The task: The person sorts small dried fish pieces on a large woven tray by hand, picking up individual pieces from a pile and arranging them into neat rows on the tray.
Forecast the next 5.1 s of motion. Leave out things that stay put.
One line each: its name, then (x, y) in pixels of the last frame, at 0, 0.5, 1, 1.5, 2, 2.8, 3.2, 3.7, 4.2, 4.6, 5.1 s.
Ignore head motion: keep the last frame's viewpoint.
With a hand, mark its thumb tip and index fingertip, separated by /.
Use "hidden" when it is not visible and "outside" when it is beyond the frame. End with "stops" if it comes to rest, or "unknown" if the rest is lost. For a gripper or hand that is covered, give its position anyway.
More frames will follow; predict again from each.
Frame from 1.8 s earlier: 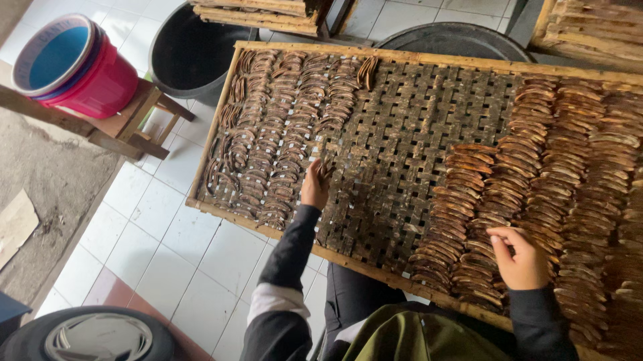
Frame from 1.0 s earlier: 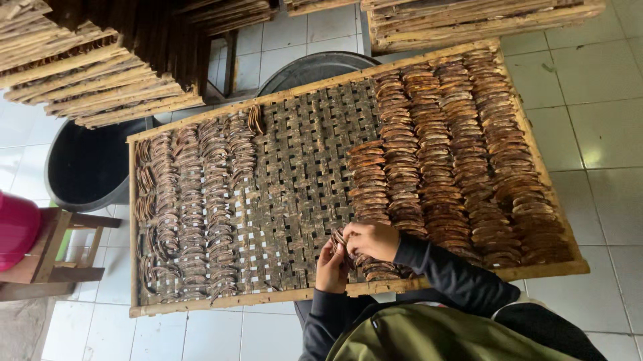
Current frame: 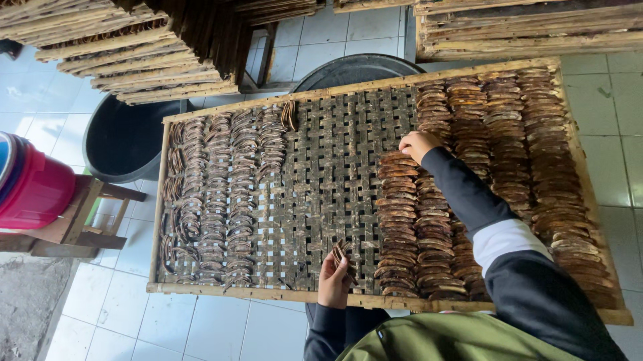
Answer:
bunch of dried fish pieces: (343, 258) (350, 239) (356, 227) (335, 238) (328, 249) (346, 232) (351, 235) (349, 233) (350, 228) stops
dried fish piece: hidden hidden hidden hidden hidden hidden (354, 227) (397, 141) hidden hidden hidden
left hand: (343, 262)/(340, 251) (353, 245)/(346, 229) (367, 234)/(349, 217) (340, 241)/(327, 231) (337, 253)/(323, 241) (351, 241)/(339, 225) (352, 234)/(343, 224) (351, 240)/(342, 226) (358, 233)/(348, 223) (354, 230)/(345, 220) (351, 232)/(343, 219)
right hand: (403, 149)/(402, 147) (407, 148)/(408, 146) (367, 203)/(364, 190) (398, 132)/(400, 131) (403, 146)/(399, 142) (393, 149)/(391, 146) (362, 238)/(360, 226) (407, 139)/(401, 139) (380, 167)/(382, 157) (372, 190)/(369, 185) (403, 138)/(398, 137)

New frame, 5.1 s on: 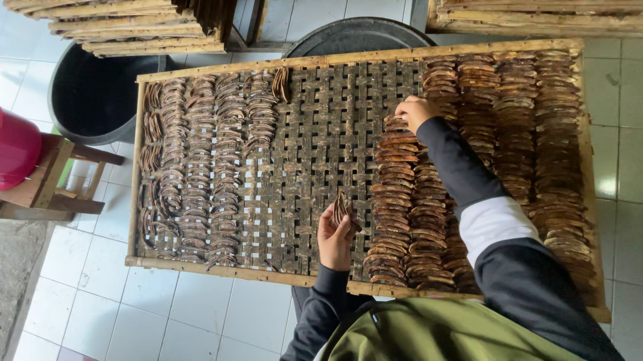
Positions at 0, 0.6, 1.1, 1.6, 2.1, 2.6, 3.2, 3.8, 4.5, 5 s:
bunch of dried fish pieces: (343, 211) (348, 208) (330, 213) (332, 216) (332, 215) (341, 213) (336, 217) hidden hidden hidden
dried fish piece: hidden (369, 189) (382, 143) (392, 109) (393, 110) (395, 114) (398, 116) hidden hidden hidden
dried fish piece: hidden hidden hidden hidden hidden hidden (333, 211) (367, 132) (412, 114) hidden
left hand: (345, 218)/(338, 204) (351, 213)/(346, 203) (334, 220)/(328, 211) (335, 223)/(329, 212) (332, 224)/(328, 214) (330, 219)/(335, 208) (337, 218)/(334, 216) (314, 227)/(316, 220) (296, 259)/(286, 249) (296, 260)/(278, 251)
right hand: (404, 117)/(399, 116) (365, 177)/(372, 172) (388, 107)/(397, 100) (397, 118)/(400, 109) (407, 108)/(399, 103) (398, 110)/(398, 101) (342, 222)/(340, 207) (383, 134)/(378, 130) (415, 112)/(414, 109) (295, 100)/(290, 95)

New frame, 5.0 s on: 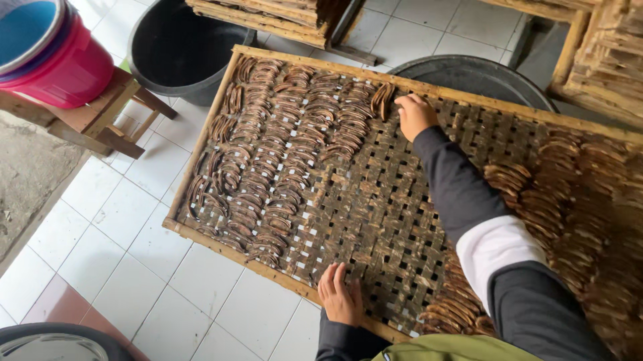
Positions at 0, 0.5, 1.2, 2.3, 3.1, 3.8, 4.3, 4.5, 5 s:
large bunch of dried fish pieces: (353, 120) (362, 117) (359, 126) (342, 146) (350, 173) (405, 256) (371, 269) (370, 265) (379, 266)
dried fish piece: hidden hidden hidden hidden hidden (439, 245) (528, 158) (523, 153) (506, 158)
left hand: (355, 278)/(341, 263) (361, 270)/(349, 255) (357, 270)/(348, 257) (356, 272)/(348, 258) (352, 267)/(342, 256) (393, 245)/(404, 229) (370, 262)/(366, 243) (369, 260)/(365, 243) (379, 260)/(375, 243)
right hand: (401, 109)/(398, 102) (356, 92)/(365, 72) (370, 105)/(371, 101) (336, 155)/(344, 126) (347, 168)/(346, 165) (444, 241)/(440, 224) (524, 153)/(527, 153) (520, 150)/(519, 140) (503, 153)/(503, 150)

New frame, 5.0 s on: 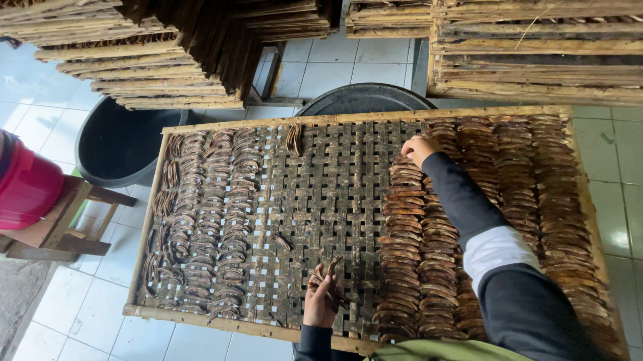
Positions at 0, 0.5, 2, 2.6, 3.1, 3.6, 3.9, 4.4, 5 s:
large bunch of dried fish pieces: (329, 285) (351, 265) (361, 262) (350, 272) (340, 268) (351, 263) (360, 258) (334, 289) (322, 291)
dried fish piece: (403, 158) (421, 155) hidden hidden hidden hidden hidden hidden hidden
dried fish piece: hidden hidden hidden (353, 246) (408, 140) hidden hidden hidden hidden
dried fish piece: hidden hidden hidden hidden hidden hidden (360, 238) (420, 117) (409, 129)
left hand: (326, 278)/(322, 264) (349, 260)/(347, 245) (364, 258)/(361, 240) (346, 261)/(348, 249) (341, 260)/(339, 245) (356, 260)/(349, 239) (365, 260)/(359, 238) (338, 283)/(330, 266) (325, 286)/(315, 270)
right hand: (407, 155)/(405, 152) (371, 237)/(361, 219) (358, 246)/(349, 233) (362, 238)/(359, 237) (413, 136)/(411, 135) (404, 150)/(402, 147) (371, 251)/(365, 236) (407, 133)/(405, 129) (418, 129)/(409, 129)

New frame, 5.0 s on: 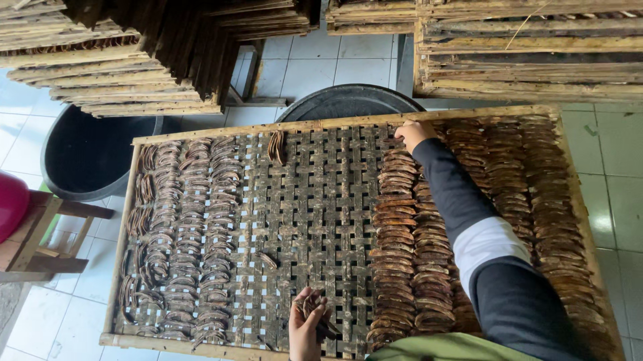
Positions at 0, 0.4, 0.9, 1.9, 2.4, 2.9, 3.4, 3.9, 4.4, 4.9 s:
large bunch of dried fish pieces: (316, 312) (317, 315) (320, 317) (327, 298) (338, 297) (351, 313) (358, 308) (347, 322) (353, 291) (346, 270)
dried fish piece: (399, 137) (399, 139) (398, 148) (402, 151) hidden hidden hidden hidden hidden hidden
dried fish piece: hidden hidden hidden hidden hidden (343, 295) (363, 278) (396, 142) hidden hidden
left hand: (319, 307)/(308, 290) (320, 309)/(309, 292) (322, 311)/(310, 293) (325, 295)/(314, 275) (338, 290)/(335, 273) (348, 292)/(353, 286) (348, 293)/(361, 286) (347, 320)/(347, 299) (354, 292)/(349, 275) (352, 268)/(341, 253)
right hand: (408, 136)/(399, 136) (405, 137)/(404, 138) (406, 145)/(399, 143) (361, 268)/(353, 240) (364, 303)/(350, 294) (359, 306)/(348, 302) (355, 275)/(354, 273) (401, 135)/(398, 133) (388, 153)/(388, 147) (358, 246)/(355, 243)

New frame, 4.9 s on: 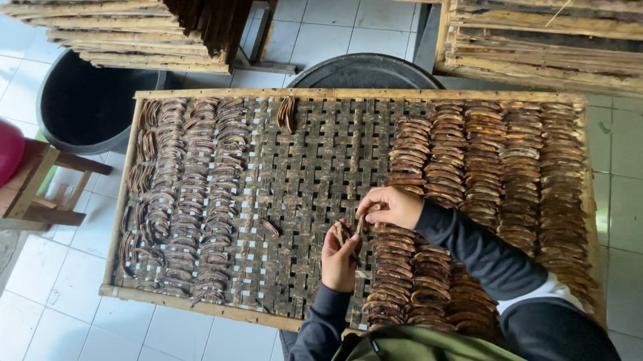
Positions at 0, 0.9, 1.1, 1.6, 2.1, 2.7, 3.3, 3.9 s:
large bunch of dried fish pieces: (348, 239) (323, 255) (327, 255) (325, 264) (311, 272) (328, 242) (317, 253) (316, 253)
dried fish piece: (360, 227) (419, 112) hidden hidden hidden hidden hidden hidden
dried fish piece: hidden hidden hidden (370, 137) (417, 106) hidden hidden hidden
dried fish piece: hidden hidden hidden hidden hidden hidden (363, 145) (417, 101)
left hand: (355, 237)/(344, 221) (324, 255)/(318, 238) (333, 255)/(326, 238) (329, 258)/(323, 245) (314, 266)/(307, 254) (338, 241)/(327, 220) (313, 253)/(314, 241) (313, 255)/(310, 242)
right hand: (365, 216)/(361, 213) (425, 108)/(426, 106) (402, 125)/(404, 122) (383, 137)/(382, 135) (421, 98)/(421, 95) (404, 110)/(404, 103) (379, 139)/(380, 136) (427, 99)/(425, 99)

